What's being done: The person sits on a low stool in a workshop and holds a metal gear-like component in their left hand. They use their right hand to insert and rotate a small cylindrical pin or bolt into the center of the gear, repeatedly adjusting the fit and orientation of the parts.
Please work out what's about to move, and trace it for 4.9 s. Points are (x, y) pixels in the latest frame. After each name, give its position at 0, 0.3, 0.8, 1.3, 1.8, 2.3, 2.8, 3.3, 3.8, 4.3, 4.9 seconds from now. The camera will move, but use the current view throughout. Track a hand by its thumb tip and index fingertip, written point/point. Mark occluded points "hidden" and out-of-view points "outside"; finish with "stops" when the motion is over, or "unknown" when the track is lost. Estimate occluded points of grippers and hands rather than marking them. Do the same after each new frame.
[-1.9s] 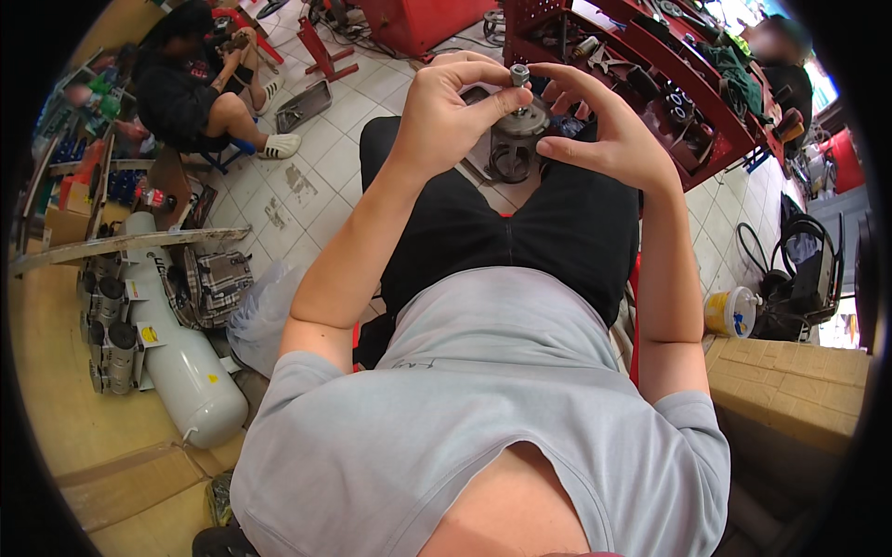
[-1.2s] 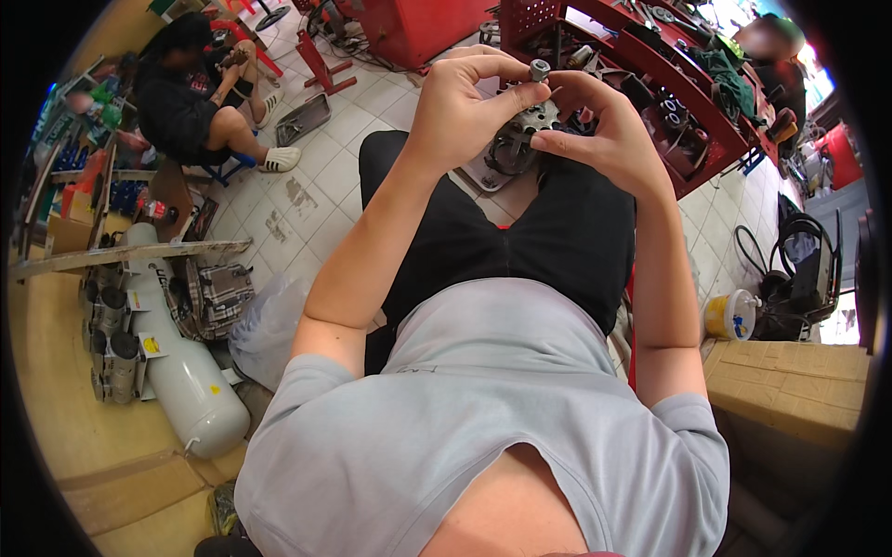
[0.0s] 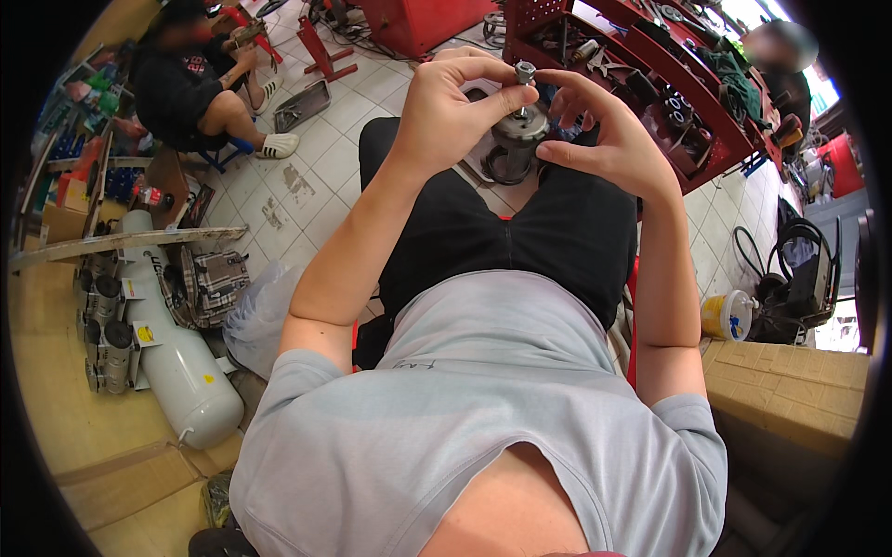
metal gear assembly: (520, 128) (520, 124) (519, 123) (517, 116) (520, 130) (520, 132) (514, 133) (522, 140) (519, 142) (518, 143) (529, 150)
long silver bolt: (524, 88) (523, 88) (522, 88) (516, 83) (523, 91) (525, 96) (523, 97) (527, 100) (527, 103) (526, 102) (538, 112)
right hand: (542, 153)/(537, 77) (534, 147)/(535, 92) (536, 140)/(534, 94) (564, 128)/(588, 153) (541, 153)/(540, 88) (538, 151)/(541, 102) (567, 220)/(585, 210) (546, 163)/(538, 95) (548, 197)/(595, 180) (559, 147)/(548, 108) (569, 119)/(562, 86)

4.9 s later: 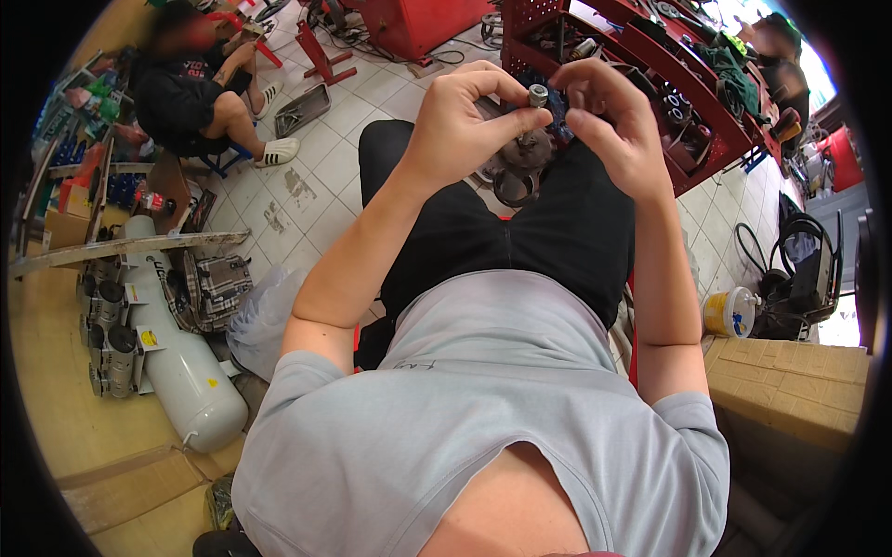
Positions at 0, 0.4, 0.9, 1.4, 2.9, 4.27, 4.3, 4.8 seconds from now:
metal gear assembly: (525, 149) (540, 160) (556, 158) (557, 148) (548, 147) (537, 145) stops
long silver bolt: (534, 111) (549, 122) (569, 137) (569, 125) (577, 114) (577, 126) (573, 127) (568, 125)
left hand: (538, 123)/(525, 108) (552, 147)/(543, 119) (580, 192)/(566, 127) (574, 175)/(560, 99) (578, 183)/(565, 129) (568, 172)/(551, 117) (569, 172)/(550, 116) (563, 165)/(547, 111)
right hand: (564, 117)/(557, 85) (545, 115)/(578, 128) (563, 96)/(602, 113) (571, 79)/(567, 91) (576, 93)/(596, 87) (587, 126)/(604, 100) (589, 123)/(607, 98) (598, 129)/(601, 99)

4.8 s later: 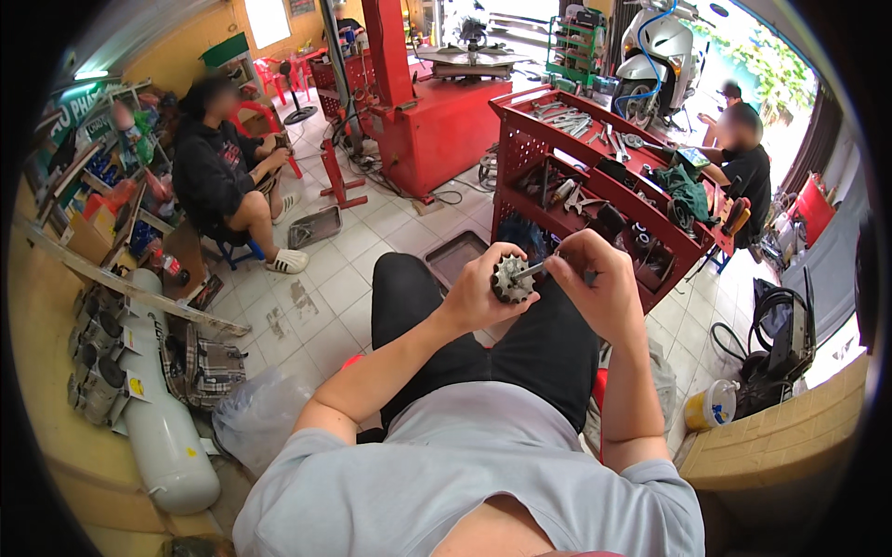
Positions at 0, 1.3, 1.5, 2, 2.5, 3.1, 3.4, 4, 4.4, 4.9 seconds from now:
right hand: (555, 270)/(558, 247) (543, 269)/(553, 235) (544, 263)/(553, 240) (538, 259)/(548, 235) (539, 250)/(549, 227) (537, 260)/(543, 244) (540, 257)/(540, 241) (533, 254)/(539, 227) (546, 253)/(539, 224) (537, 257)/(540, 237)

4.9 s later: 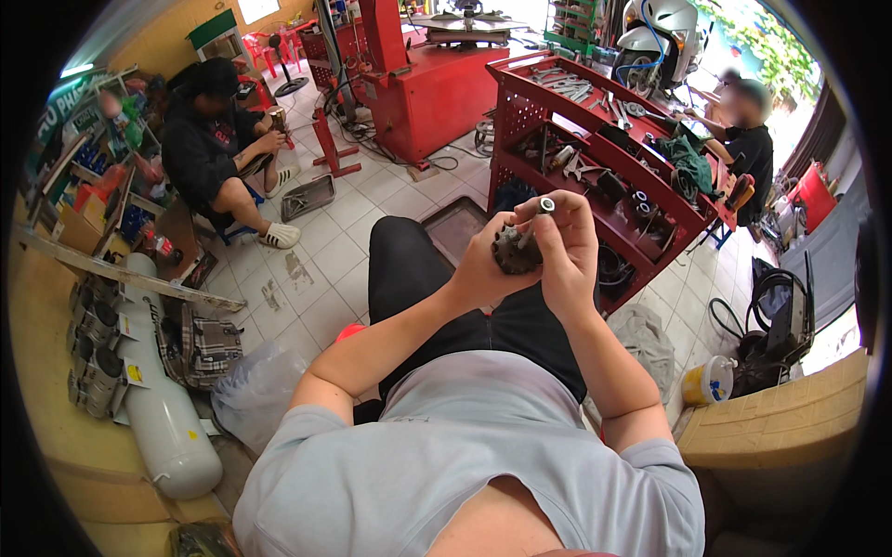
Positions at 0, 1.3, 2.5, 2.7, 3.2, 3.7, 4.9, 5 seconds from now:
right hand: (540, 219)/(543, 199) (561, 216)/(544, 185) (550, 219)/(543, 202) stops

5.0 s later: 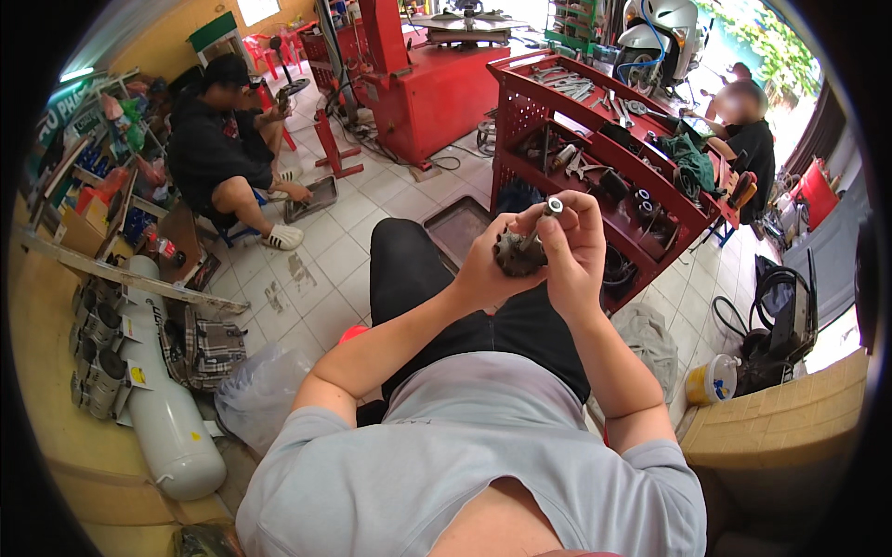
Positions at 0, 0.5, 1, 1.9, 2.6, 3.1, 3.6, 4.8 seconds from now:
metal gear assembly: (519, 252) (516, 250) (487, 235) (538, 309) (553, 225) (473, 289) (408, 351) (376, 328)
long silver bolt: (544, 221) (539, 218) (469, 170) hidden hidden hidden hidden hidden
left hand: (548, 272)/(531, 224) (546, 275)/(532, 228) (514, 254)/(520, 218) (459, 358)/(520, 272) (483, 218)/(503, 176) (246, 323)/(269, 261) (369, 550)/(322, 452) (290, 521)/(193, 532)
right hand: (550, 218)/(543, 198) (574, 209)/(565, 173) (643, 205)/(626, 177) (734, 398)/(699, 407) (736, 417)/(716, 401) (802, 399)/(797, 371) (795, 243)/(800, 234) (746, 204)/(754, 191)

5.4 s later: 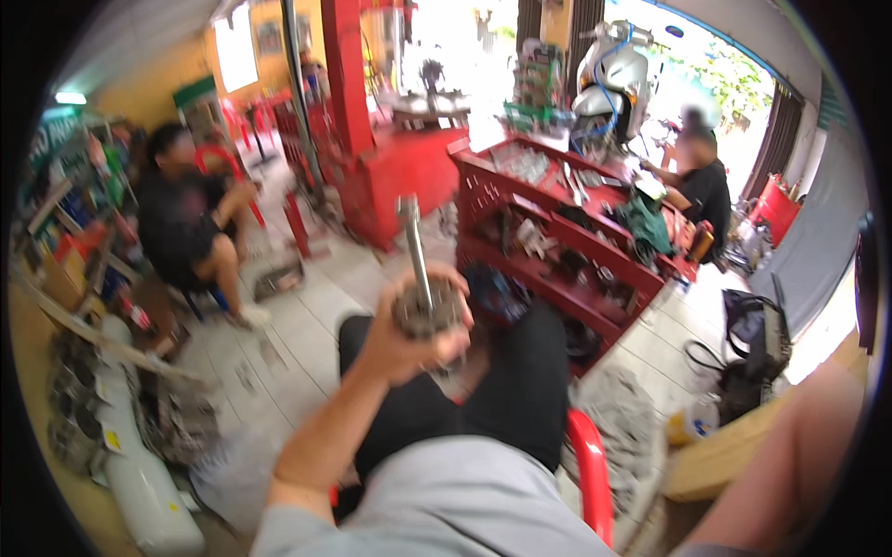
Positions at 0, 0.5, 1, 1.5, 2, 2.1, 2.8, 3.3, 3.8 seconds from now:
metal gear assembly: (426, 312) (470, 321) (479, 331) (473, 353) (488, 342) (490, 343) (480, 360) stops
long silver bolt: (417, 251) (487, 286) (495, 309) (496, 327) (501, 320) (505, 318) (499, 333) stops
left hand: (462, 318)/(457, 268) (496, 341)/(484, 307) (506, 350)/(494, 315) (501, 371)/(489, 336) (484, 363)/(479, 311) (481, 367)/(485, 317) (501, 376)/(490, 357) stops
right hand: (718, 236)/(727, 208) (499, 295)/(515, 261) (504, 286)/(516, 278) (497, 323)/(505, 283) (504, 320)/(516, 294) (508, 318)/(520, 295) (493, 332)/(500, 310) (495, 333)/(496, 297) (497, 331)/(498, 312)

